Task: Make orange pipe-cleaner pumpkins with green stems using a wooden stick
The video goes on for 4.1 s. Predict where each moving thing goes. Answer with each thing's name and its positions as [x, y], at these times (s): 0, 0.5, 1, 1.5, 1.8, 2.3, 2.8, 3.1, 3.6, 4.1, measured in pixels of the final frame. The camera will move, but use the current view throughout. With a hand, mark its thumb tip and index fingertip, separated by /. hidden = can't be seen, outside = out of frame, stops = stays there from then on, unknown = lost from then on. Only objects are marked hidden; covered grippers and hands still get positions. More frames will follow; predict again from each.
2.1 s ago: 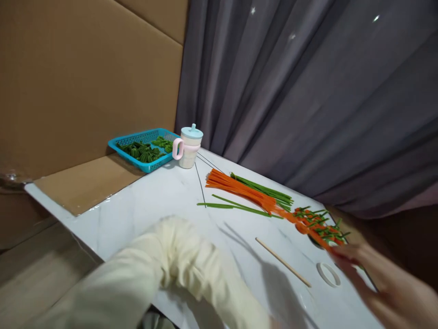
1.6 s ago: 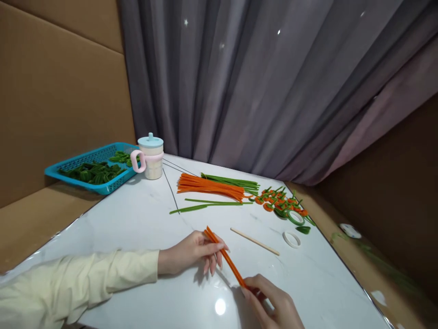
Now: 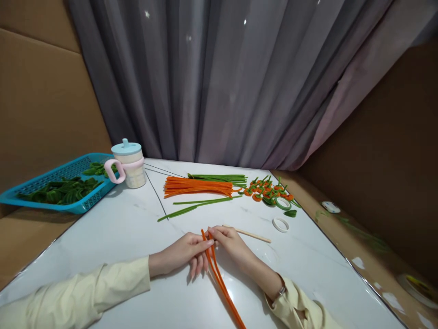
orange pipe cleaner: [223, 284] [226, 281] [248, 269] [260, 275] [260, 276] [259, 273] [260, 273] [261, 276] [262, 280] [261, 276]
orange pipe cleaner: [219, 284] [202, 282] [141, 258] [212, 220] hidden hidden hidden hidden hidden hidden
left hand: [217, 240]/[210, 260] [207, 227]/[211, 239] [208, 221]/[202, 230] [216, 222]/[211, 233] [217, 226]/[211, 238] [216, 224]/[209, 237] [217, 221]/[211, 233] [216, 223]/[213, 233] [215, 225]/[216, 232] [215, 226]/[209, 235]
right hand: [208, 227]/[206, 240] [214, 222]/[210, 232] [217, 222]/[216, 230] [221, 227]/[218, 224] [218, 227]/[210, 224] [217, 225]/[207, 228] [218, 224]/[210, 233] [217, 225]/[210, 235] [218, 226]/[207, 231] [217, 227]/[205, 233]

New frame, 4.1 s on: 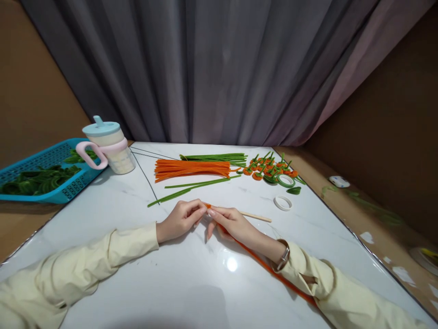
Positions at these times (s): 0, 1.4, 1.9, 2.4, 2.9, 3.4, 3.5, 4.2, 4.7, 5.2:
orange pipe cleaner: [259, 260] [258, 266] [258, 266] [256, 270] stops
right hand: [208, 210]/[197, 217] [208, 210]/[197, 211] [209, 210]/[199, 214] [209, 211]/[197, 213] [209, 210]/[196, 213] [209, 213]/[198, 222] [208, 214]/[197, 222] [208, 214]/[196, 210] [210, 213]/[201, 227] [207, 215]/[196, 218]

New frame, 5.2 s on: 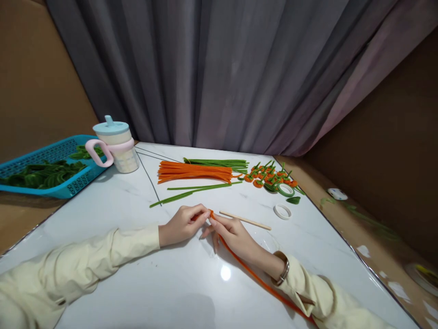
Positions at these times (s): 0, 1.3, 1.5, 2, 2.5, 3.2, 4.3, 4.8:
orange pipe cleaner: [255, 277] [255, 273] [255, 276] [255, 276] [255, 277] [256, 279] [265, 287] [265, 285]
right hand: [210, 219]/[198, 221] [213, 215]/[205, 223] [213, 215]/[208, 228] [213, 215]/[205, 215] [213, 216]/[204, 215] [216, 220]/[205, 212] [220, 226]/[209, 209] [221, 226]/[210, 208]

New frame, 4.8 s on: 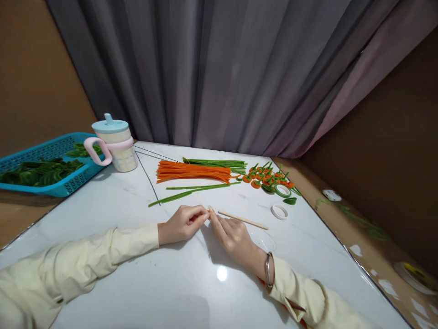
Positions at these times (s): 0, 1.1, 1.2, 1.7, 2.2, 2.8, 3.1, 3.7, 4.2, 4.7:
orange pipe cleaner: [263, 282] [263, 278] [263, 278] [257, 270] [253, 275] stops
left hand: [207, 215]/[206, 223] [211, 211]/[208, 220] [212, 210]/[209, 219] [213, 214]/[211, 222] [209, 211]/[209, 219] [210, 212]/[198, 226] [209, 213]/[198, 226] [210, 211]/[200, 227] [211, 212]/[203, 227] [211, 213]/[204, 227]
right hand: [219, 225]/[210, 207] [220, 223]/[210, 208] [220, 223]/[211, 208] [214, 217]/[213, 219] [213, 218]/[213, 225] [213, 217]/[212, 226] [213, 217]/[212, 226] [213, 217]/[212, 224] [213, 217]/[212, 225] [211, 218]/[208, 220]

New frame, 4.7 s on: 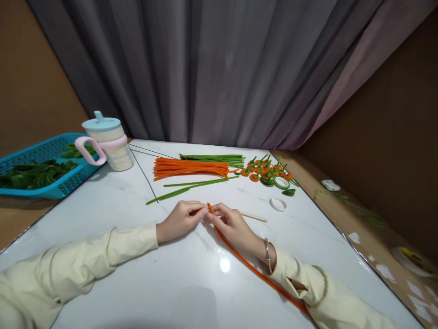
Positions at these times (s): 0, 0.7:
left hand: [209, 209]/[203, 223] [207, 211]/[210, 214]

